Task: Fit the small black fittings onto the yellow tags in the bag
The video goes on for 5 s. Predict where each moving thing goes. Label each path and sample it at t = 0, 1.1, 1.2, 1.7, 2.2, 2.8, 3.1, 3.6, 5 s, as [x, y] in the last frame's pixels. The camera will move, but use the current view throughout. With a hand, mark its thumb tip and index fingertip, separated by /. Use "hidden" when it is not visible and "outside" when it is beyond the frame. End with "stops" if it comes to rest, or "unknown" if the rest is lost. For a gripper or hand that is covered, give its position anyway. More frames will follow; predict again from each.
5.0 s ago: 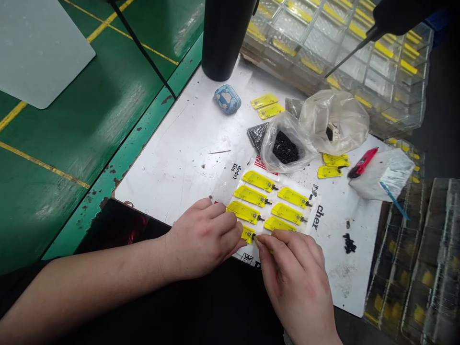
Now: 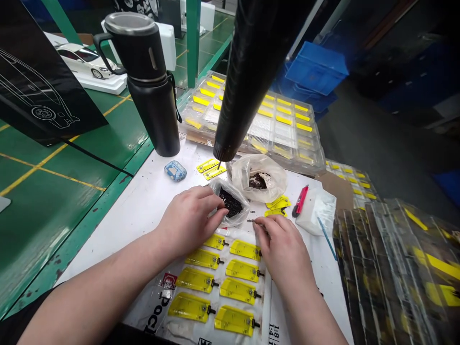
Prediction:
small dark metal clip: [250, 220] [247, 243] [246, 247] [247, 254] [259, 253] [258, 254] [257, 253] [261, 252] [256, 252]
left hand: [225, 209]/[224, 210] [249, 255]/[243, 248] [248, 253]/[242, 246] [254, 259]/[247, 251] [251, 256]/[250, 254] [250, 256]/[250, 256] [250, 257]/[250, 255] [249, 257]/[255, 253] [246, 260]/[250, 254]
right hand: [256, 224]/[255, 223] [254, 250]/[248, 247] [254, 252]/[250, 245] [258, 260]/[252, 255] [267, 259]/[263, 253] [266, 257]/[260, 252] [265, 258]/[261, 252] [269, 258]/[264, 251] [283, 269]/[282, 261]

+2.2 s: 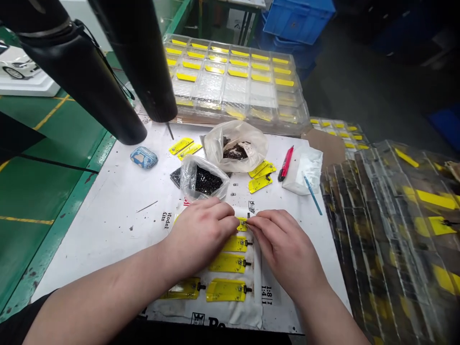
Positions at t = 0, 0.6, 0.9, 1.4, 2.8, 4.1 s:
left hand: [235, 227]/[235, 225] [234, 227]/[236, 227] [234, 228]/[236, 226] [234, 229]/[240, 224] [232, 232]/[236, 225] [210, 219]/[222, 221]
right hand: [252, 227]/[247, 222] [252, 225]/[246, 222] [250, 227]/[246, 222] [254, 226]/[248, 220] [266, 233]/[265, 225] [215, 263]/[216, 223]

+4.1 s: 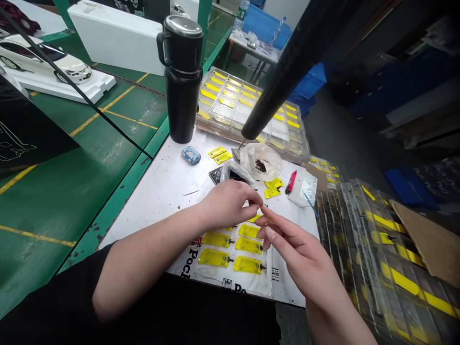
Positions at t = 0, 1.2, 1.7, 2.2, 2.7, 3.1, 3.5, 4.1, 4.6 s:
small dark metal clip: hidden hidden [256, 197] [273, 222] [277, 228] [266, 233] stops
left hand: [257, 206]/[262, 209] [249, 182]/[237, 193] [243, 196]/[246, 198] [279, 227]/[272, 233] [277, 224]/[273, 235] [259, 229]/[245, 230] [254, 236]/[249, 238] [256, 238]/[250, 239] [255, 239]/[256, 237]
right hand: [268, 229]/[261, 209] [258, 197]/[257, 199] [262, 199]/[260, 202] [279, 229]/[273, 222] [283, 236]/[280, 228] [272, 238]/[268, 234] [268, 236]/[264, 234] [268, 237]/[263, 231] [272, 237]/[268, 231]

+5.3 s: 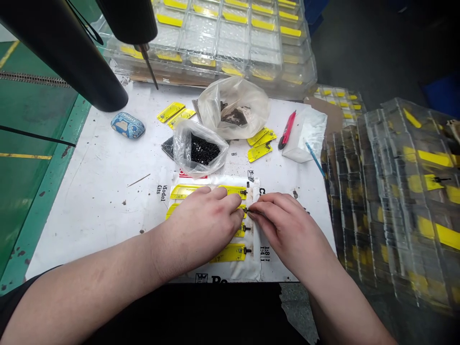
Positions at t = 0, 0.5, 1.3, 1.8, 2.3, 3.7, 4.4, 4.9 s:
small dark metal clip: hidden hidden hidden [241, 164] [244, 198] [238, 227] [244, 230] [244, 229]
left hand: [232, 222]/[236, 216] [232, 222]/[234, 217] [234, 219]/[231, 222] [234, 192]/[231, 203] [257, 201]/[236, 212] [222, 232]/[217, 240] [226, 236]/[230, 236] [222, 236]/[229, 236]
right hand: [255, 212]/[250, 210] [255, 218]/[244, 211] [240, 152]/[238, 157] [244, 167]/[242, 168] [247, 208]/[246, 199] [251, 235]/[240, 226] [254, 238]/[247, 229] [256, 232]/[248, 229]

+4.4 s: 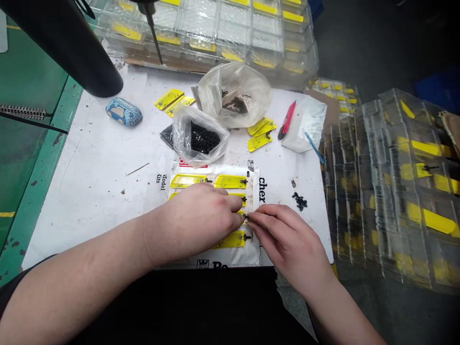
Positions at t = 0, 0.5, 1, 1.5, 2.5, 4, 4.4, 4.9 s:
left hand: [227, 223]/[231, 224] [223, 224]/[230, 224] [226, 224]/[228, 225] [224, 205]/[217, 211] [179, 134]/[168, 143] [180, 135]/[170, 145] stops
right hand: [255, 225]/[248, 216] [256, 219]/[249, 216] [255, 227]/[242, 217] [246, 122]/[238, 121] [220, 115]/[229, 112] [244, 152]/[238, 150] [248, 160]/[244, 158] [243, 161]/[239, 158]

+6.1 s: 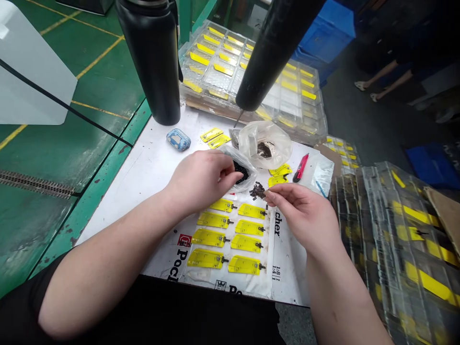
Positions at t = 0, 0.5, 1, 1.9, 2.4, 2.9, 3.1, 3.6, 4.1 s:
small dark metal clip: hidden hidden hidden hidden [267, 192] [288, 228] [300, 254] [283, 281] [262, 303]
left hand: [239, 176]/[228, 181] [242, 176]/[234, 183] [241, 177]/[232, 183] [241, 176]/[231, 182] [241, 176]/[233, 183] [267, 201]/[253, 208] [292, 270]/[278, 269] [283, 333]/[271, 310] [272, 313]/[258, 291]
right hand: [267, 194]/[267, 192] [267, 193]/[263, 189] [259, 192]/[256, 193] [257, 193]/[258, 195] [268, 191]/[270, 189] [298, 242]/[286, 229] [307, 276]/[299, 253] [297, 310]/[286, 290] [303, 304]/[295, 286]

